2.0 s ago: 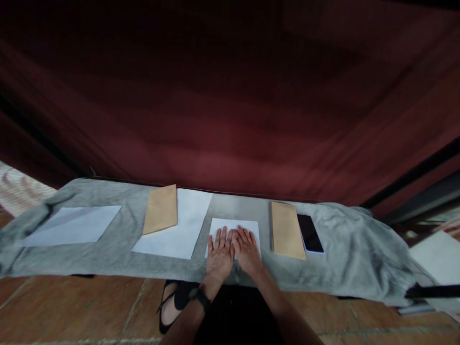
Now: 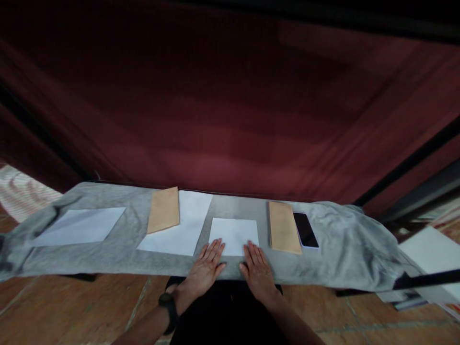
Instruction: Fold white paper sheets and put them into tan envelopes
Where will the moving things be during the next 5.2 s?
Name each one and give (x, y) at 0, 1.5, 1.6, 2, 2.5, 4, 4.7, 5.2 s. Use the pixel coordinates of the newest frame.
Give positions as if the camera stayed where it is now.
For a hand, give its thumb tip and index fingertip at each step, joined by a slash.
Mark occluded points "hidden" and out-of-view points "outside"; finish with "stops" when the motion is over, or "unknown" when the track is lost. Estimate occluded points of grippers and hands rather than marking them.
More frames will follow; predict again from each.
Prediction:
right hand: (241, 266)/(244, 247) (245, 256)/(245, 242) (246, 258)/(245, 243) (252, 254)/(247, 243) (255, 239)/(253, 241) (236, 240)/(236, 228) (233, 238)/(234, 226) (228, 265)/(228, 247)

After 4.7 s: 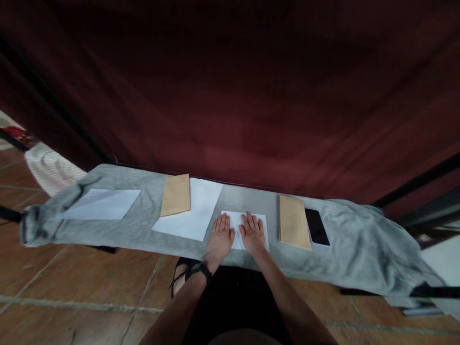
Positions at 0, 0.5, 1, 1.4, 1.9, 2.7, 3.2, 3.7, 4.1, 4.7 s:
folded white paper sheet: (242, 231) (243, 231) (245, 228) (252, 208) (244, 229) stops
left hand: (232, 232)/(230, 217) (229, 230)/(226, 217) (230, 225)/(227, 217) (228, 217)/(229, 218) unknown
right hand: (241, 228)/(243, 216) (235, 253)/(237, 236) (235, 251)/(238, 234) (257, 218)/(250, 212) (263, 242)/(264, 241) (244, 225)/(245, 214) (262, 231)/(263, 222) (268, 238)/(266, 230) (241, 233)/(239, 222) (248, 220)/(245, 213)

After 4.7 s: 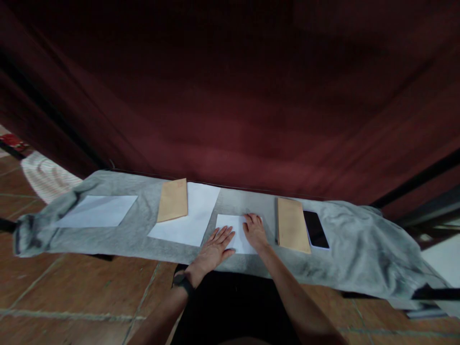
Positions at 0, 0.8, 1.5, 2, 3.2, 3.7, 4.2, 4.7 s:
left hand: (233, 251)/(235, 235) (231, 238)/(230, 224) (232, 233)/(231, 219) (233, 232)/(231, 219) (235, 249)/(241, 235) (235, 247)/(232, 232) (237, 238)/(235, 224) (234, 237)/(233, 224)
right hand: (246, 223)/(243, 217) (247, 238)/(253, 225) (243, 235)/(246, 223) (245, 237)/(251, 225) (240, 251)/(240, 237) (245, 254)/(250, 238) (247, 251)/(250, 238) (242, 234)/(245, 223)

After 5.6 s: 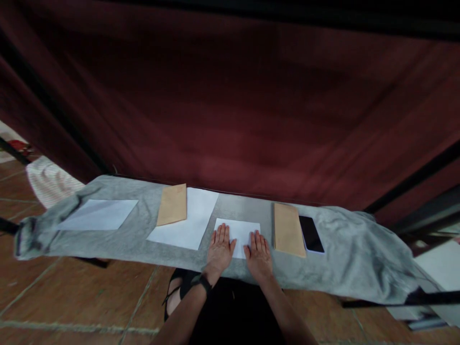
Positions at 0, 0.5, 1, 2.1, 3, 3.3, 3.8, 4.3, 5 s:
left hand: (233, 241)/(227, 228) (231, 243)/(229, 229) (227, 244)/(221, 231) (233, 240)/(235, 227) (232, 240)/(227, 227) (231, 243)/(223, 230) (228, 251)/(220, 236) (233, 262)/(233, 244) (240, 264)/(235, 243)
right hand: (247, 248)/(252, 235) (242, 253)/(242, 239) (247, 260)/(253, 243) (241, 244)/(241, 234) (248, 246)/(254, 232) (251, 252)/(257, 238) (253, 264)/(260, 247) (258, 258)/(258, 245) (256, 246)/(258, 250)

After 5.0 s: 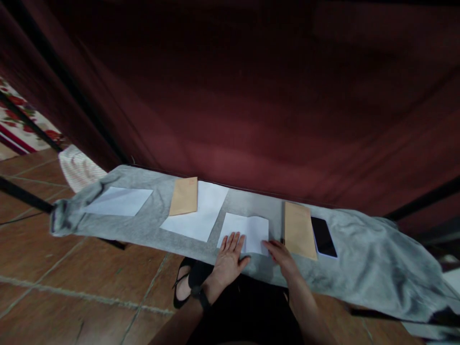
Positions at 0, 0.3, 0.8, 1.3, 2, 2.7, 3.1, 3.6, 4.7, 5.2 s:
folded white paper sheet: (244, 234) (247, 232) (248, 231) (244, 230) (248, 206) (246, 238) stops
left hand: (247, 259)/(244, 238) (242, 248)/(249, 236) (237, 227)/(238, 221) (240, 229)/(238, 228) (240, 217)/(240, 213) (226, 245)/(241, 243) (223, 247)/(239, 243) (242, 235)/(248, 225) (241, 251)/(243, 235) (226, 260)/(241, 249)
right hand: (264, 242)/(266, 247) (267, 244)/(265, 243) (263, 239)/(265, 228) (261, 238)/(260, 230) (265, 220)/(265, 219) (263, 240)/(256, 234) (243, 230)/(241, 220) (248, 240)/(248, 227) (256, 269)/(257, 246) (255, 273)/(256, 248)

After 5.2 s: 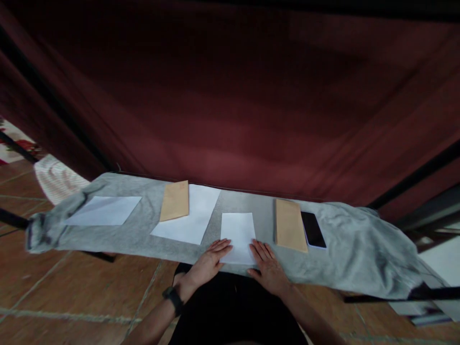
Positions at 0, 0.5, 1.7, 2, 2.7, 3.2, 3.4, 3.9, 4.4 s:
folded white paper sheet: (238, 238) (237, 236) (238, 229) (238, 226) (239, 242) stops
left hand: (220, 262)/(234, 249) (221, 259)/(231, 249) (224, 237)/(225, 240) (223, 232)/(222, 238) (224, 251)/(234, 246) (224, 253)/(237, 248) (224, 252)/(237, 247) (218, 251)/(235, 243) (235, 240)/(238, 227)
right hand: (250, 271)/(249, 247) (257, 257)/(249, 252) (255, 240)/(254, 240) (254, 235)/(254, 237) (262, 253)/(248, 244) (264, 256)/(249, 243) (264, 255)/(249, 243) (236, 242)/(233, 231) (241, 231)/(240, 221)

